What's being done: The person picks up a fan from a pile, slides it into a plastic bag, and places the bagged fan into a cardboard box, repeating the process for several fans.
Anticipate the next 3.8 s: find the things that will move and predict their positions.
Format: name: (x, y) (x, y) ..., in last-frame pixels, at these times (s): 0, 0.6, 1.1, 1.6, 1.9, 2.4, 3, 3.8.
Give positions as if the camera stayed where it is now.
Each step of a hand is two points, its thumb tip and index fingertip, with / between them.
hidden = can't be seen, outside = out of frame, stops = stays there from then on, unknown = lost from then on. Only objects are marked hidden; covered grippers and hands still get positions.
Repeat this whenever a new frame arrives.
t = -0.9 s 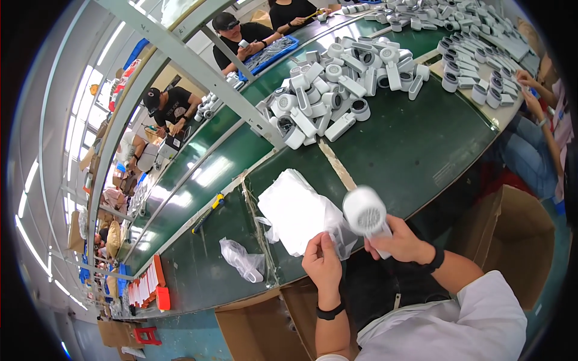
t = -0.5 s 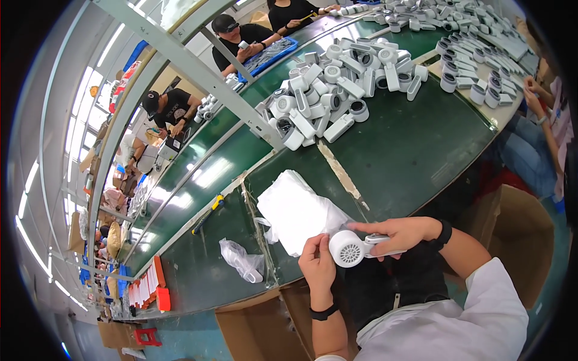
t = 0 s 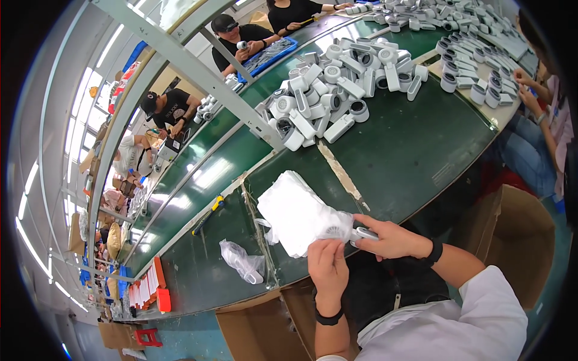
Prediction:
white handheld fan: (349, 230) (343, 228) (337, 230) (243, 268) (224, 277) (232, 266) stops
translucent plastic bag: (332, 227) (342, 227) (340, 233) (251, 267) (227, 278) (233, 268) stops
white handheld fan: (347, 122) (347, 122) (347, 122) (347, 122) (347, 122) (351, 119) (361, 158) (354, 239)
translucent plastic bag: hidden hidden hidden hidden hidden hidden (300, 211) (328, 238)
left hand: (340, 242)/(338, 241) (357, 251)/(359, 247) (347, 251)/(338, 235) (261, 277)/(255, 272) (237, 285)/(226, 286) (286, 255)/(272, 249) (307, 229)/(305, 229) (313, 240)/(314, 238)
right hand: (360, 245)/(357, 215) (356, 242)/(361, 196) (347, 240)/(348, 219) (357, 231)/(355, 222) (342, 157)/(343, 140) (333, 134)/(343, 125) (381, 178)/(359, 160) (358, 257)/(353, 244)

